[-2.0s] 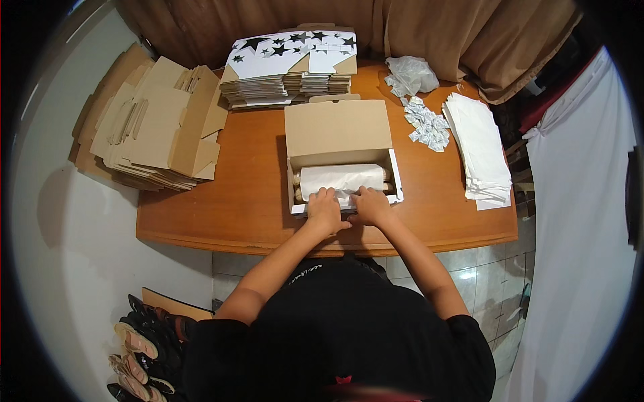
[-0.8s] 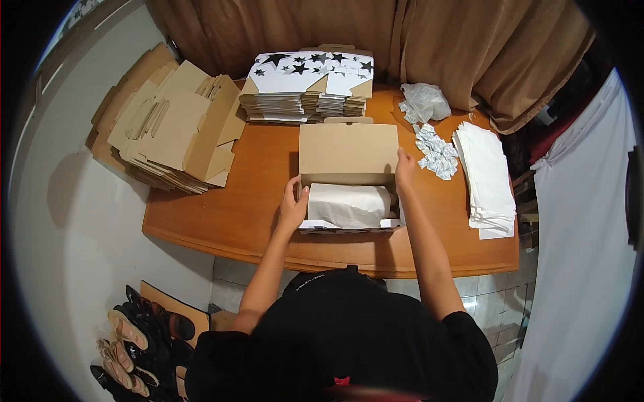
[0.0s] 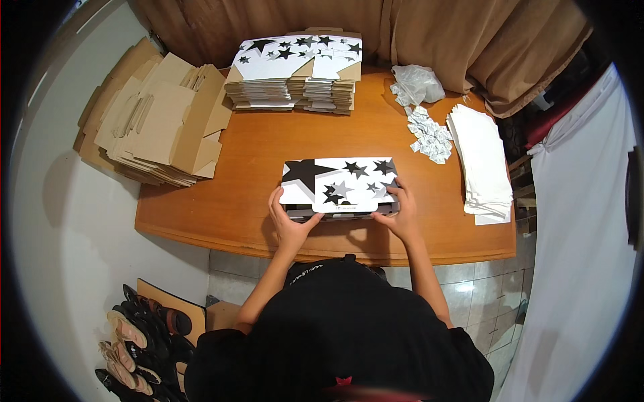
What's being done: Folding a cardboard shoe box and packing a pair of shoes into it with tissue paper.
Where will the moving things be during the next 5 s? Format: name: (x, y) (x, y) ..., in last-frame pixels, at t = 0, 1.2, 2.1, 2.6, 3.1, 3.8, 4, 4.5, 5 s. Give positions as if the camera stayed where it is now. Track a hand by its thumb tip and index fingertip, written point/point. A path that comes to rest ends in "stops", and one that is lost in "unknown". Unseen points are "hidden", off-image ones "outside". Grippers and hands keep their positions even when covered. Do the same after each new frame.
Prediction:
star-patterned shoe box: (339, 188) (340, 188) (339, 187) (340, 186) (341, 183) (339, 183) (339, 182) (320, 183) (314, 185)
left hand: (319, 212)/(283, 188) (290, 164)/(290, 155) (312, 219)/(303, 193) (320, 212)/(308, 197) (327, 214)/(319, 199) (336, 214)/(336, 200) (336, 213)/(336, 200) (305, 206)/(303, 196) (271, 173)/(260, 168)
right hand: (374, 214)/(389, 190) (390, 156)/(395, 151) (392, 203)/(388, 184) (363, 211)/(370, 193) (365, 208)/(368, 194) (345, 214)/(347, 210) (345, 212)/(346, 208) (359, 195)/(369, 164) (334, 245)/(363, 192)

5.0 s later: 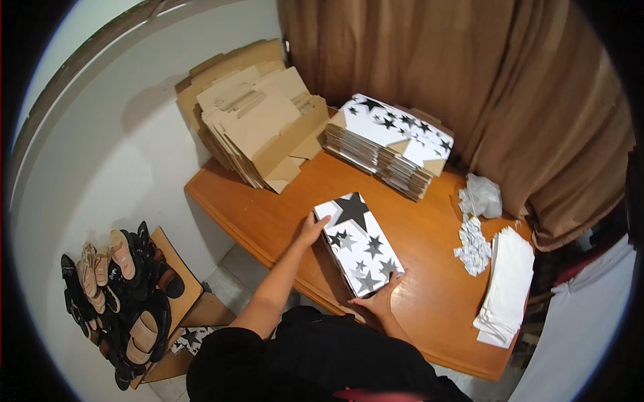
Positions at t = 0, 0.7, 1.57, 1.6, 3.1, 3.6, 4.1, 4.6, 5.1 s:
star-patterned shoe box: (358, 245) (235, 18) outside outside outside hidden hidden hidden hidden
left hand: (329, 217)/(321, 208) (264, 14)/outside outside outside outside outside outside outside (152, 4)/(152, 5)
right hand: (350, 303)/(398, 270) (325, 98)/(401, 65) outside outside outside outside outside outside outside

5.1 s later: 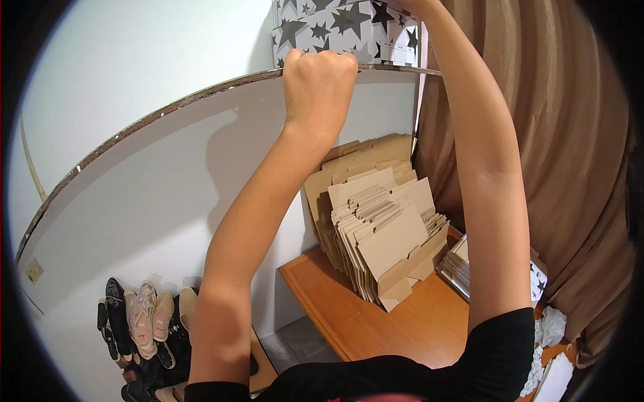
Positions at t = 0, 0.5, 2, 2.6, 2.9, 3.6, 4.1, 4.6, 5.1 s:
foldable star-patterned shoe box blank: (498, 266) (498, 266) (498, 266) (498, 266) (498, 266) (511, 267) (518, 267) (539, 281) (529, 340)
left hand: (334, 71)/(334, 72) (328, 71)/(335, 72) (340, 86)/(346, 73) (421, 259)/(420, 259) (464, 303)/(464, 302) (480, 295)/(491, 286) (497, 274)/(501, 272) (537, 279)/(541, 279) (548, 314)/(552, 319)
right hand: outside outside (380, 20)/(414, 17) (419, 278)/(426, 265) (461, 330)/(464, 326) (504, 318)/(509, 314) (506, 319)/(512, 315) (503, 331)/(518, 335) (492, 346)/(496, 344)

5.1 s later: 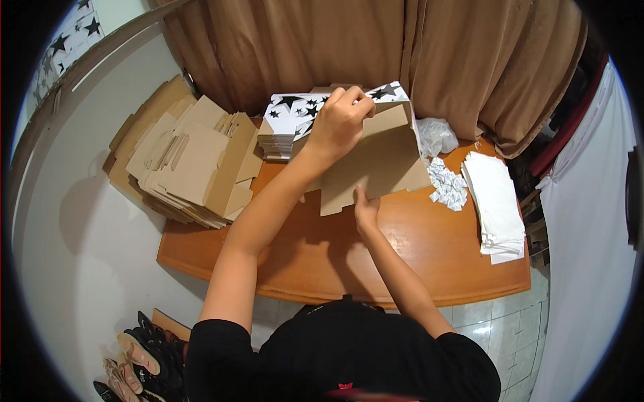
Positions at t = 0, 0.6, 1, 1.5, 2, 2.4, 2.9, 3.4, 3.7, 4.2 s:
foldable star-patterned shoe box blank: (367, 151) (340, 217) (334, 252) (341, 248) (345, 248) (344, 253) (356, 249) (344, 251) (350, 247) (354, 243)
left hand: (357, 110)/(365, 111) (281, 217)/(276, 214) (292, 254)/(272, 236) (298, 257)/(278, 237) (299, 259)/(283, 239) (311, 269)/(299, 242) (306, 271)/(296, 247) (317, 269)/(293, 245) (322, 268)/(303, 248) (321, 254)/(297, 231)
right hand: (358, 185)/(367, 181) (394, 195)/(395, 187) (368, 221)/(364, 208) (398, 219)/(417, 200) (439, 248)/(407, 252) (396, 246)/(385, 257) (408, 231)/(394, 240) (424, 225)/(418, 228) (386, 246)/(387, 242) (403, 234)/(418, 215)

